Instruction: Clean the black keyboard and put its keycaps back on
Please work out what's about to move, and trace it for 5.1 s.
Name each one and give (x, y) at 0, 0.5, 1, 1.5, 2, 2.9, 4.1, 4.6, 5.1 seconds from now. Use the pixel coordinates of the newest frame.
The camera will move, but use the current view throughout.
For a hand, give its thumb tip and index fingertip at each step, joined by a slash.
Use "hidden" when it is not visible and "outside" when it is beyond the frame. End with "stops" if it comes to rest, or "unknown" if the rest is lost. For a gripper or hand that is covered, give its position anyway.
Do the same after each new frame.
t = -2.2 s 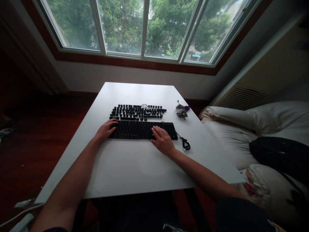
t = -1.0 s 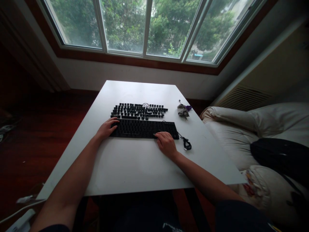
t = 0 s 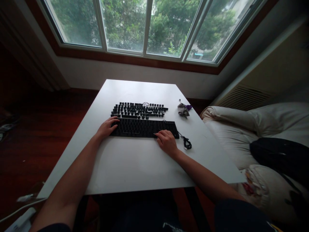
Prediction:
small black keycap: (147, 118) (147, 118) (147, 117) (148, 117) (150, 130) (150, 134) hidden hidden hidden
left hand: (117, 125)/(120, 121) (117, 125)/(120, 121) (115, 125)/(119, 121) (115, 125)/(119, 121) (115, 125)/(120, 121) (115, 125)/(120, 121) (155, 149)/(158, 135) (154, 147)/(159, 135) (153, 146)/(158, 136)
right hand: (158, 137)/(155, 135) (153, 119)/(151, 117) (148, 119)/(147, 117) (150, 119)/(149, 118) (152, 131)/(151, 130) (151, 135)/(149, 133) (164, 128)/(160, 127) stops

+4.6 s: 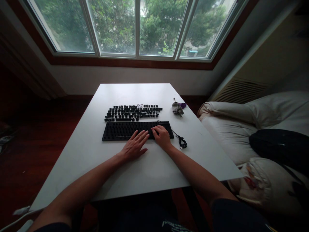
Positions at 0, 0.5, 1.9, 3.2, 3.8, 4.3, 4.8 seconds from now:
small black keycap: (137, 119) (137, 119) (138, 119) (142, 135) stops
left hand: (147, 149)/(151, 136) (146, 148)/(150, 137) (139, 120)/(140, 120) (141, 136)/(144, 135) stops

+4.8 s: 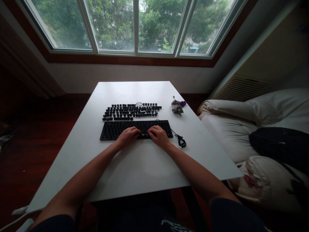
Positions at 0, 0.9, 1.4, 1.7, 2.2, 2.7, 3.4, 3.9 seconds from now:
left hand: (139, 135)/(141, 133) (140, 137)/(143, 132) (138, 139)/(143, 136) (136, 135)/(140, 133) (131, 129)/(134, 128) (130, 126)/(133, 125) (134, 118)/(135, 119) (135, 119)/(137, 119)
right hand: (149, 132)/(147, 133) (149, 133)/(147, 133) (149, 133)/(147, 133) (147, 135)/(145, 134) (142, 141)/(137, 136) (142, 141)/(137, 136) (147, 137)/(144, 131) (148, 136)/(144, 131)

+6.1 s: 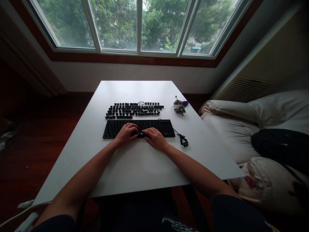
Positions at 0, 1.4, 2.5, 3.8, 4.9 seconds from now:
long black spacebar keycap: (125, 117) (125, 117) (125, 118) (122, 128) (124, 133)
left hand: (137, 135)/(138, 133) (137, 136)/(137, 134) (122, 119)/(123, 118) (125, 128)/(127, 126) (123, 134)/(126, 133)
right hand: (145, 138)/(142, 131) (144, 140)/(137, 135) (142, 142)/(137, 135) (143, 135)/(140, 129) (131, 134)/(130, 132)

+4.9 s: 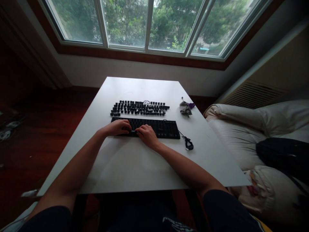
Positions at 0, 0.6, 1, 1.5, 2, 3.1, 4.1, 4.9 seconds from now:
left hand: (129, 133)/(132, 131) (129, 133)/(131, 132) (128, 131)/(131, 131) (127, 132)/(129, 131) (127, 131)/(130, 125) (121, 118)/(123, 118) (114, 114)/(115, 113) (121, 114)/(122, 113)
right hand: (137, 133)/(136, 131) (138, 133)/(135, 132) (137, 133)/(135, 132) (137, 133)/(135, 132) (137, 134)/(135, 133) (135, 141)/(130, 134) (134, 142)/(130, 135) (137, 139)/(133, 134)

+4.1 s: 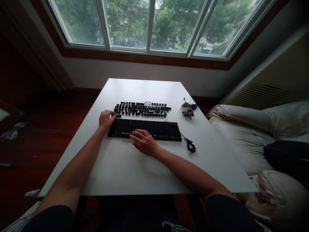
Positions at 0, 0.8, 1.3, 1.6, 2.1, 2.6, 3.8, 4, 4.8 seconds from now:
small black keycap: (119, 116) (120, 113) (120, 116) (116, 112) (112, 124) (113, 135) (113, 136) (115, 136) (122, 132)
left hand: (115, 116)/(116, 115) (121, 115)/(122, 114) (120, 118)/(122, 115) (118, 113)/(119, 110) (114, 125)/(116, 123) (115, 134)/(118, 132) (116, 136)/(120, 133) (117, 135)/(119, 133) (124, 131)/(126, 129)
right hand: (134, 144)/(130, 137) (137, 141)/(133, 136) (137, 141)/(133, 135) (136, 141)/(131, 135) (136, 138)/(132, 134) (136, 139)/(133, 134) (131, 141)/(126, 137) (132, 138)/(127, 135) (138, 133)/(134, 131)

